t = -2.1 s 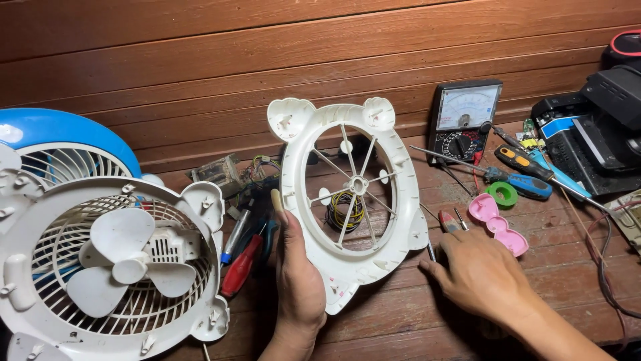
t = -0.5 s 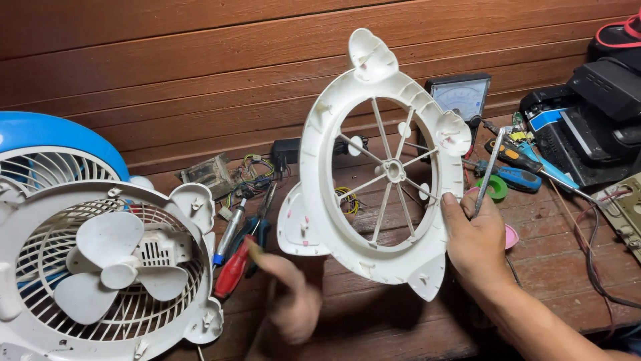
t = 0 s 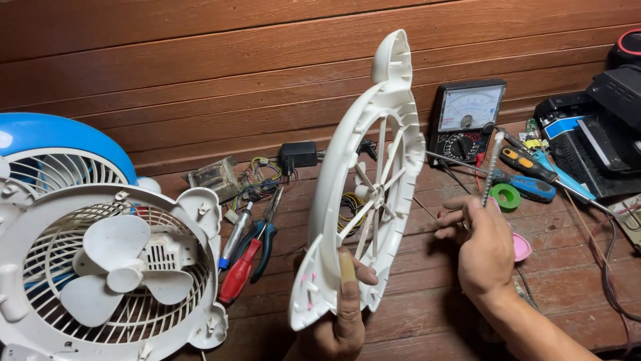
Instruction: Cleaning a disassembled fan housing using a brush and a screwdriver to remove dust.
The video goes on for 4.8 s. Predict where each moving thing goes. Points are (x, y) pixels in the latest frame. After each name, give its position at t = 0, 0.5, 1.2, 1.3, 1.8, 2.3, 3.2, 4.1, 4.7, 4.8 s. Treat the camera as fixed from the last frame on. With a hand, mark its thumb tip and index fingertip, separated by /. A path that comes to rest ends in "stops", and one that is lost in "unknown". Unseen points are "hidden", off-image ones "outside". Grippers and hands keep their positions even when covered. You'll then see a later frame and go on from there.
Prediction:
white cat-shaped fan cover: (371, 191) (381, 207) (395, 213) (393, 213) (403, 216) (396, 211) (387, 207) (392, 205) stops
long metal screwdriver shaft: (491, 172) (519, 220) (502, 211) (499, 210) (504, 194) (495, 186) (457, 194) (466, 187) (483, 192) (486, 189)
left hand: (352, 279)/(354, 249) (381, 306)/(367, 275) (395, 325)/(362, 264) (395, 323)/(367, 271) (401, 319)/(365, 260) (394, 318)/(359, 258) (379, 316)/(369, 273) (378, 326)/(373, 273) (381, 321)/(373, 271) (382, 321)/(373, 273)
right hand: (478, 202)/(449, 209) (460, 222)/(446, 221) (431, 220)/(426, 220) (430, 219)/(423, 222) (434, 213)/(426, 222) (430, 210)/(424, 223) (410, 222)/(403, 230) (412, 220)/(406, 228) (424, 217)/(417, 228) (427, 214)/(421, 224)

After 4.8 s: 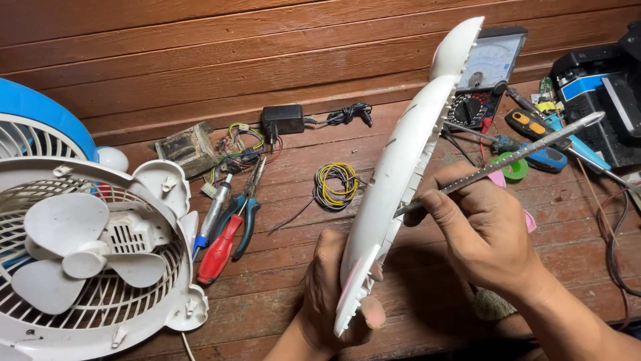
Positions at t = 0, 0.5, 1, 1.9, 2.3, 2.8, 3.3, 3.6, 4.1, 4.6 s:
white cat-shaped fan cover: (394, 182) (396, 181) (384, 183) (379, 182) (384, 181) (385, 182) (387, 183) (386, 182) (383, 181) (381, 178)
long metal screwdriver shaft: (501, 163) (506, 158) (497, 162) (490, 172) (501, 170) (480, 173) (483, 154) (467, 155) (446, 171) (457, 165)
left hand: (375, 321)/(365, 258) (373, 324)/(363, 251) (368, 314)/(366, 259) (364, 309)/(367, 263) (366, 313)/(366, 259) (368, 315)/(367, 263) (369, 317)/(367, 262) (369, 315)/(367, 264) (367, 314)/(368, 262) (367, 320)/(370, 265)
right hand: (430, 192)/(422, 202) (425, 184)/(417, 203) (420, 183)/(408, 204) (417, 188)/(402, 211) (422, 185)/(405, 209) (414, 196)/(403, 212) (421, 181)/(413, 192) (412, 186)/(405, 198) (399, 207)/(395, 217) (399, 206)/(394, 218)

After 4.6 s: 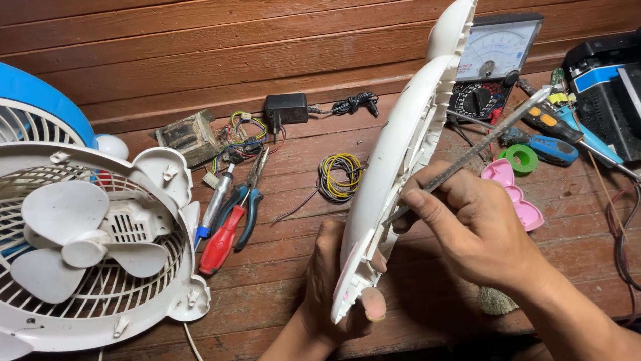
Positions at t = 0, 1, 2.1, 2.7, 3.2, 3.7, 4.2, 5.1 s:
white cat-shaped fan cover: (390, 168) (396, 172) (391, 170) (387, 170) (398, 170) (396, 169) (394, 169) (373, 171)
long metal screwdriver shaft: (469, 155) (474, 154) (460, 173) (481, 158) (507, 150) (499, 154) (459, 180) (529, 170)
left hand: (374, 314)/(376, 258) (377, 316)/(373, 255) (375, 311)/(371, 253) (369, 302)/(376, 258) (378, 312)/(374, 255) (377, 312)/(374, 257) (377, 314)/(374, 256) (324, 261)/(343, 233)
right hand: (407, 197)/(401, 210) (411, 194)/(406, 209) (407, 207)/(397, 223) (417, 193)/(407, 202) (427, 175)/(418, 196) (426, 182)/(416, 204) (402, 208)/(393, 230) (454, 177)/(441, 185)

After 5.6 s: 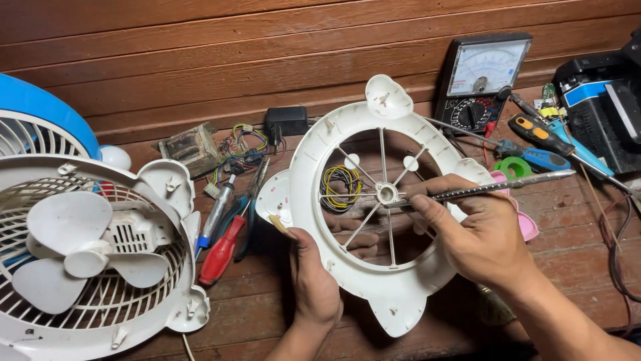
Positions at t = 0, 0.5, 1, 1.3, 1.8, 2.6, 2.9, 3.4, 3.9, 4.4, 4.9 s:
long metal screwdriver shaft: (483, 189) (452, 181) (451, 171) (451, 166) (443, 169) (440, 164) (433, 171) (443, 170) (437, 173) (420, 190) (415, 190)
left hand: (288, 231)/(339, 219) (301, 232)/(334, 219) (310, 229)/(334, 222) (315, 231)/(335, 223) (315, 232)/(336, 221) (316, 232)/(338, 221) (318, 232)/(345, 224) (316, 231)/(349, 227) (318, 232)/(350, 227) (318, 232)/(343, 223) (318, 230)/(344, 224)
right hand: (417, 199)/(414, 197) (407, 190)/(400, 191) (408, 187)/(403, 186) (408, 182)/(404, 184) (403, 186)/(399, 186) (399, 189)/(399, 195) (391, 197)/(390, 201) (403, 191)/(401, 193) (395, 198)/(394, 205) (385, 211)/(383, 213) (380, 213)/(379, 218)

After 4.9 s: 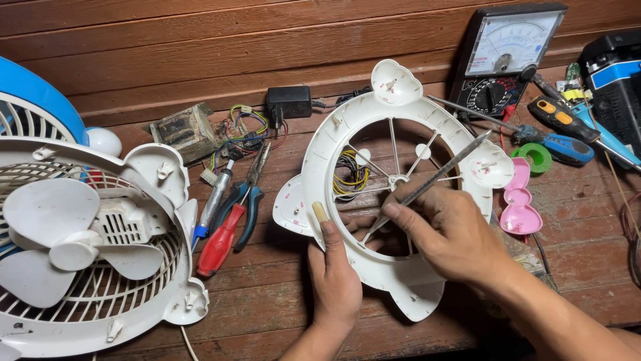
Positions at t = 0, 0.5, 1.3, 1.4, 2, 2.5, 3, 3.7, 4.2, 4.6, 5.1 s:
long metal screwdriver shaft: (431, 183) (524, 151) (467, 168) (468, 168) (454, 168) (465, 166) (447, 175) (434, 179) (451, 170) (430, 186) (500, 157)
left hand: (324, 224)/(351, 216) (310, 224)/(339, 216) (351, 241)/(349, 214) (351, 242)/(348, 216) (352, 245)/(361, 223) (352, 247)/(371, 227) (352, 245)/(372, 226) (354, 247)/(373, 229) (352, 245)/(385, 229) (352, 247)/(348, 222) (345, 243)/(368, 226)
right hand: (392, 206)/(389, 211) (444, 172)/(437, 181) (418, 178)/(413, 180) (417, 179)/(414, 180) (406, 182)/(403, 181) (415, 178)/(411, 181) (399, 188)/(394, 198) (390, 193)/(388, 198) (403, 184)/(402, 186) (385, 199)/(384, 205) (442, 169)/(437, 181)

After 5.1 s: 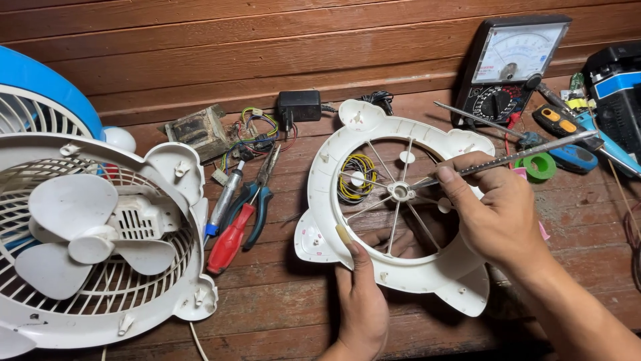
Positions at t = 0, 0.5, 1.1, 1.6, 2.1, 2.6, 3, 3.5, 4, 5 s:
white cat-shaped fan cover: (400, 193) (389, 185) (403, 198) (408, 197) (413, 197) (414, 196) (416, 194) (427, 193) (428, 189) (426, 186)
long metal screwdriver shaft: (503, 160) (502, 180) (491, 187) (486, 178) (483, 181) (498, 182) (531, 181) (555, 185) (552, 193) (553, 255)
left hand: (349, 242)/(372, 226) (299, 207)/(332, 202) (296, 199)/(345, 203) (301, 201)/(349, 204) (311, 205)/(355, 204) (307, 206)/(351, 203) (333, 237)/(378, 237) (355, 270)/(394, 273) (370, 275)/(393, 261) (381, 275)/(368, 219)
right hand: (446, 171)/(441, 183) (436, 189)/(431, 190) (431, 195)/(425, 207) (427, 192)/(422, 197) (428, 193)/(425, 197) (433, 194)/(428, 201) (461, 190)/(451, 196) (476, 190)/(465, 199) (473, 195)/(466, 200) (470, 227)/(463, 220)

